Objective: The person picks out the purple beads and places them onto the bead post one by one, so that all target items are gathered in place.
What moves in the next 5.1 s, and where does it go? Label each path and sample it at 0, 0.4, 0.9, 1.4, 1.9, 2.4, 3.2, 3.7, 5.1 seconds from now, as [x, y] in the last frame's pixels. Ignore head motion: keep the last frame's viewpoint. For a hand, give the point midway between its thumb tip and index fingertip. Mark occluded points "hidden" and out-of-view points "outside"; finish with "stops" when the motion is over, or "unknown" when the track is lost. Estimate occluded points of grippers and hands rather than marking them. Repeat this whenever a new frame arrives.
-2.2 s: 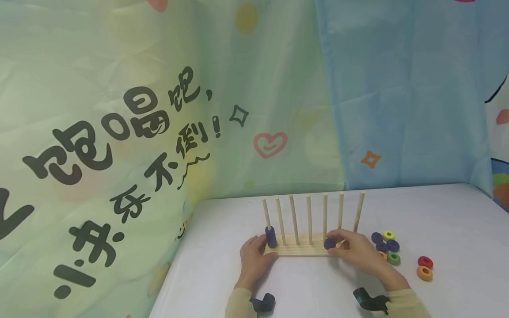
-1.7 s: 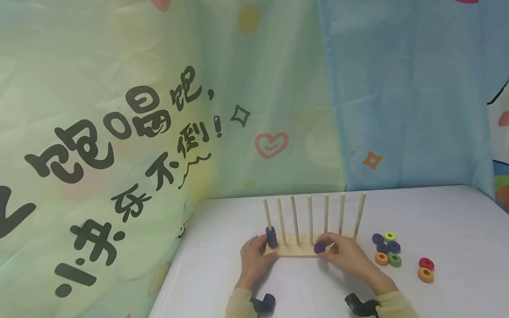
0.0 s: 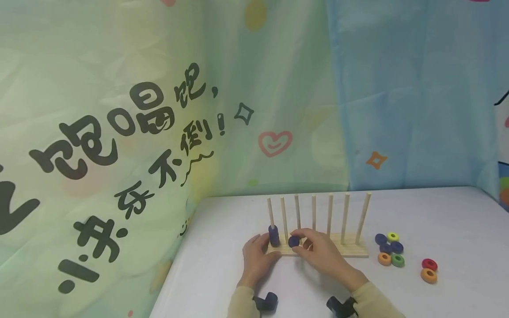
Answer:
purple bead: [293, 241] [290, 232] [285, 216] [278, 206] [271, 197] [268, 196] [269, 201] [272, 224] [272, 224]
right hand: [297, 239] [294, 229] [289, 215] [284, 206] [276, 197] [273, 195] [274, 200] [275, 201] [295, 216]

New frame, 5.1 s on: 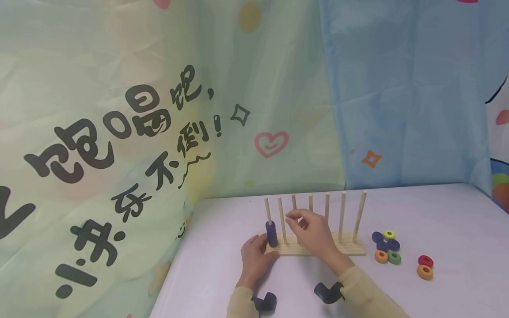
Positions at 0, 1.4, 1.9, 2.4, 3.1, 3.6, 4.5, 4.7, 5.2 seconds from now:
right hand: [293, 216] [321, 236] [338, 239] [364, 232] [393, 230] [401, 235] [398, 239] stops

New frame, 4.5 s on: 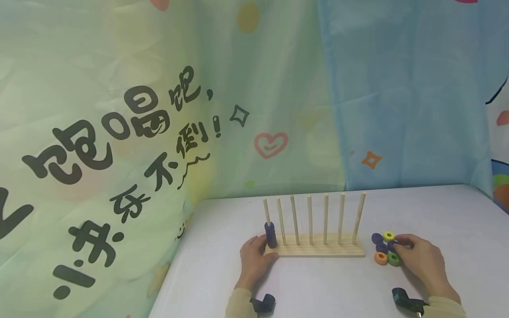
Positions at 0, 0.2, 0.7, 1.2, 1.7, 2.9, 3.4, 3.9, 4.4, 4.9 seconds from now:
purple bead: [393, 246] [392, 245] [393, 244] [397, 243] [400, 231] [347, 236] [327, 243] [316, 247] [296, 258] [289, 263]
right hand: [398, 239] [397, 240] [396, 241] [400, 241] [404, 227] [347, 235] [328, 240] [317, 243] [298, 255] [293, 259]

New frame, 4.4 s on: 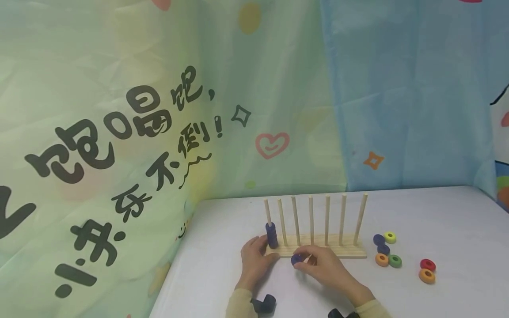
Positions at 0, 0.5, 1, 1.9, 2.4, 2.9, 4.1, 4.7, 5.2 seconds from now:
purple bead: [297, 259] [291, 263] [292, 255] [284, 233] [280, 221] [273, 205] [266, 200] [266, 203] [269, 221]
right hand: [299, 256] [294, 260] [294, 251] [288, 231] [283, 218] [277, 204] [269, 199] stops

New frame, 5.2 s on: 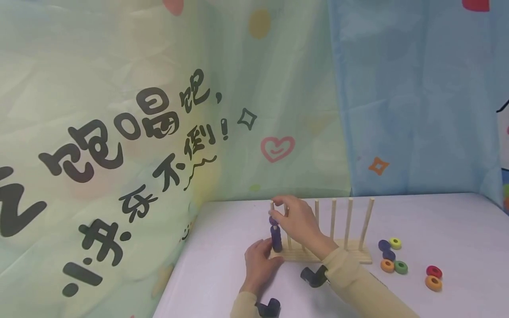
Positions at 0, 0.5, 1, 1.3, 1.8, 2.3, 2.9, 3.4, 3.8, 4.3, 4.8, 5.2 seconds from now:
right hand: [277, 205] [280, 206] [293, 223] [301, 231] [313, 240] [316, 242] [342, 241] [358, 241] [379, 236] [390, 240] [392, 246] [388, 248]

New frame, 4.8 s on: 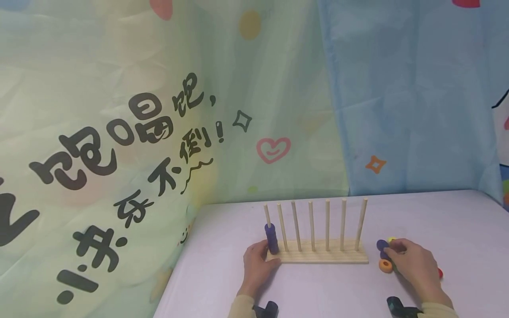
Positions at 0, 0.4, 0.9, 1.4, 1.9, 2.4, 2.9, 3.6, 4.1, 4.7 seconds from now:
purple bead: [384, 254] [387, 253] [391, 251] [395, 250] [394, 251] [391, 241] [384, 236] [373, 240] [360, 244] [338, 245]
right hand: [391, 244] [386, 247] [393, 248] [393, 250] [397, 248] [393, 236] [387, 232] [374, 237] [360, 241] [339, 242]

